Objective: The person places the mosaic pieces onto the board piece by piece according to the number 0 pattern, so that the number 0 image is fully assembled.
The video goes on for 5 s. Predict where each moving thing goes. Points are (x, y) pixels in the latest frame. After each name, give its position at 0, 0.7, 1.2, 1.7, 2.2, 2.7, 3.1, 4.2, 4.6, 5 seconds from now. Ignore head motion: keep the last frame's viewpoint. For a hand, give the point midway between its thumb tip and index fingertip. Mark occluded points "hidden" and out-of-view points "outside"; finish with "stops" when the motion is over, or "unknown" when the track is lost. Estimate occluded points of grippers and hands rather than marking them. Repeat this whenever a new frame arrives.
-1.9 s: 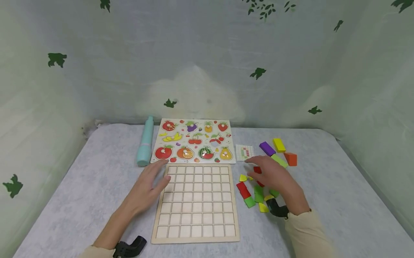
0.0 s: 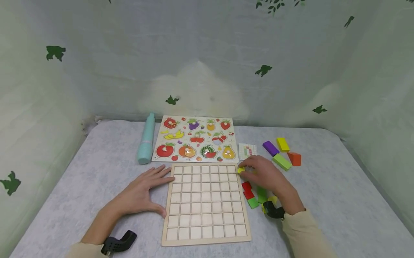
yellow quarter-circle tile: (241, 171) (202, 176) (196, 179) stops
red square tile: (261, 170) (261, 170) (261, 170) (261, 170) (261, 170) (261, 169) (261, 169) (226, 170) (212, 176) (205, 177)
left hand: (166, 195) (173, 181) stops
right hand: (233, 172) (194, 177) (190, 180) (205, 176) (237, 167) (253, 170) (253, 170) (218, 172) (205, 177) (199, 179)

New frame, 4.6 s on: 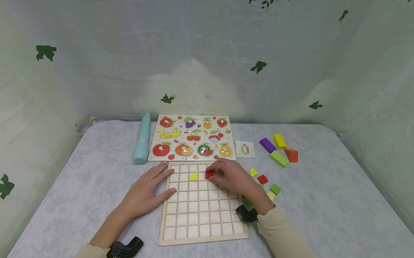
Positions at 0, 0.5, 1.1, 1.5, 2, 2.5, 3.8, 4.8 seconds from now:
yellow quarter-circle tile: (253, 172) (253, 172) (253, 172) (253, 172) (253, 172) (250, 169) (233, 166) (211, 175)
right hand: (202, 175) (196, 178) (209, 173) (224, 167) (241, 169) (243, 170) (225, 168) (203, 177)

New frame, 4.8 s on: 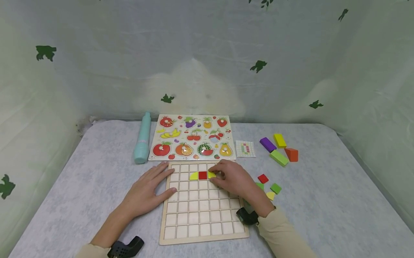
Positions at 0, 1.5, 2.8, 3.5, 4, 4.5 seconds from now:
red square tile: (244, 183) (244, 183) (245, 176) (228, 177) (215, 183) (212, 184)
right hand: (203, 177) (239, 171) (239, 177) (222, 179) (209, 184) (208, 186)

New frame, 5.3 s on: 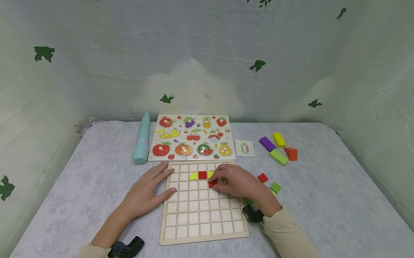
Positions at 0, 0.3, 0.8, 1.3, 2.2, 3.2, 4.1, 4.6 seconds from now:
red square tile: (263, 178) (263, 178) hidden hidden (259, 175) (235, 178) (213, 193) (213, 193)
right hand: (205, 187) (207, 184) (229, 178) (246, 173) (252, 176) (227, 180) (208, 196) (213, 192)

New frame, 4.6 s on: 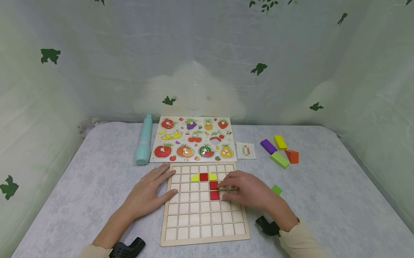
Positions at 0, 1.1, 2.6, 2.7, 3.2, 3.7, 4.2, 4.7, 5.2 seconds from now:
red square tile: hidden (247, 192) (235, 189) (233, 191) (220, 202) (215, 205) stops
right hand: (214, 194) (239, 190) (227, 191) (225, 193) (212, 204) (208, 207) (221, 198) (244, 193) (260, 197)

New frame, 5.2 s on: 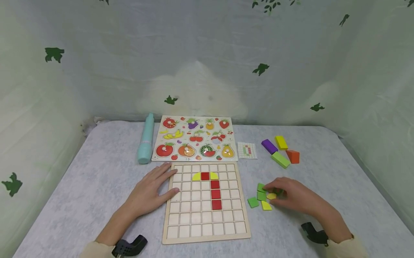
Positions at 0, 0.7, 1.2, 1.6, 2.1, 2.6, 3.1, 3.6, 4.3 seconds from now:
pale yellow quarter-circle tile: (272, 196) (271, 194) (271, 194) (271, 194) (271, 195) (268, 187) (266, 190) (266, 187) (270, 186)
right hand: (260, 196) (260, 195) (253, 188) (250, 186) (262, 196) (260, 188) (259, 191) (259, 190) (262, 187)

